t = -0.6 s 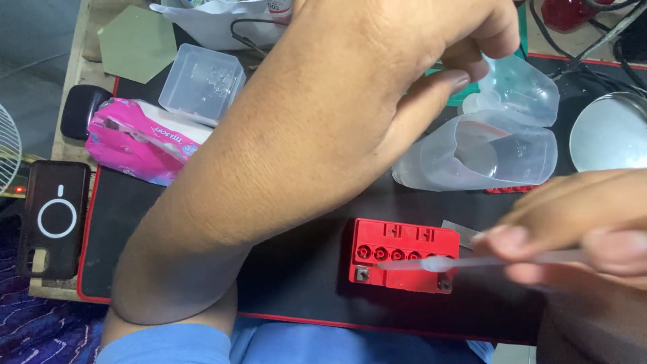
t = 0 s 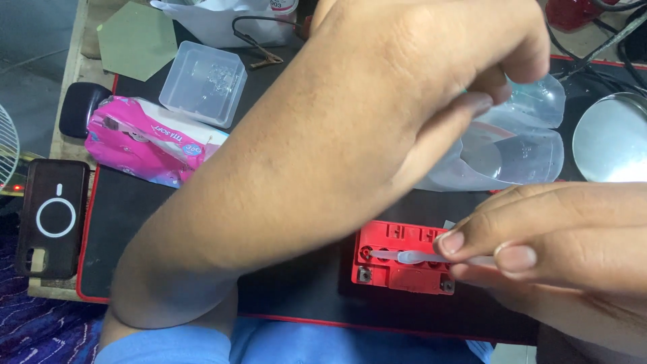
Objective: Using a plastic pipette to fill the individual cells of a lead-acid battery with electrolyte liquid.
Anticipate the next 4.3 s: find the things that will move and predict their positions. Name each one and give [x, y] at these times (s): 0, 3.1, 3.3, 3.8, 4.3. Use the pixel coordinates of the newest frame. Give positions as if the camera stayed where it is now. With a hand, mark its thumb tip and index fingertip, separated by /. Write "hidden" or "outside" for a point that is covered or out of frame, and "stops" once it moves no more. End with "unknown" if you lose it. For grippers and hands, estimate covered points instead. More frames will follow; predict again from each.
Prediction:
clear plastic pipette: [445, 259] [399, 277] [397, 276] [393, 276] [390, 277]
left hand: [462, 96]/[489, 78] [394, 280]/[399, 271] stops
right hand: [460, 282]/[482, 252] [431, 294]/[411, 287] [424, 294]/[407, 287] [438, 292]/[405, 283] [437, 295]/[401, 282]

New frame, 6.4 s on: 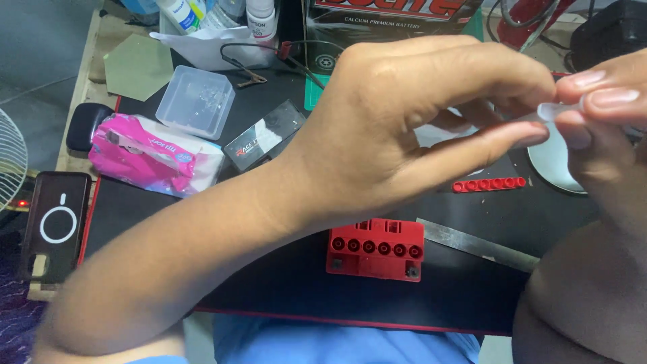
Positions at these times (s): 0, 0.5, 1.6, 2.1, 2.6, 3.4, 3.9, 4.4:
clear plastic pipette: [551, 111] [479, 105] [477, 103] [477, 103] [482, 99] [492, 94] stops
left hand: [540, 134]/[549, 100] [477, 114]/[483, 101] [463, 118]/[461, 112] [464, 117]/[461, 112] [463, 117]/[461, 111] [464, 117]/[466, 111] stops
right hand: [573, 119]/[593, 114] [484, 103]/[486, 98] [497, 98]/[494, 91] [499, 102]/[496, 92] [510, 98]/[518, 96] [514, 81]/[528, 74] [527, 78]/[548, 65] [531, 80]/[557, 64]

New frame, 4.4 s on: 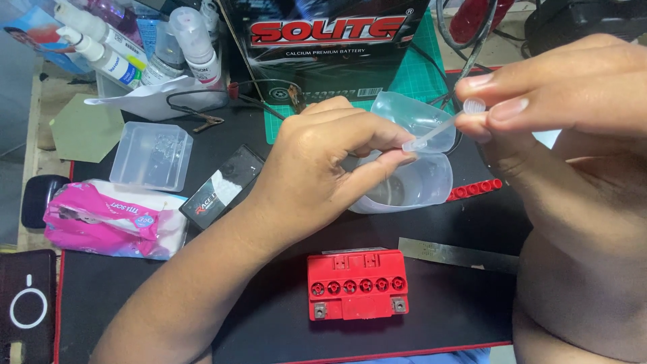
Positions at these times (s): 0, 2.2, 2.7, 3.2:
left hand: [412, 156]/[411, 147] [301, 207]/[283, 203] [279, 252]/[268, 254] [277, 294]/[295, 266]

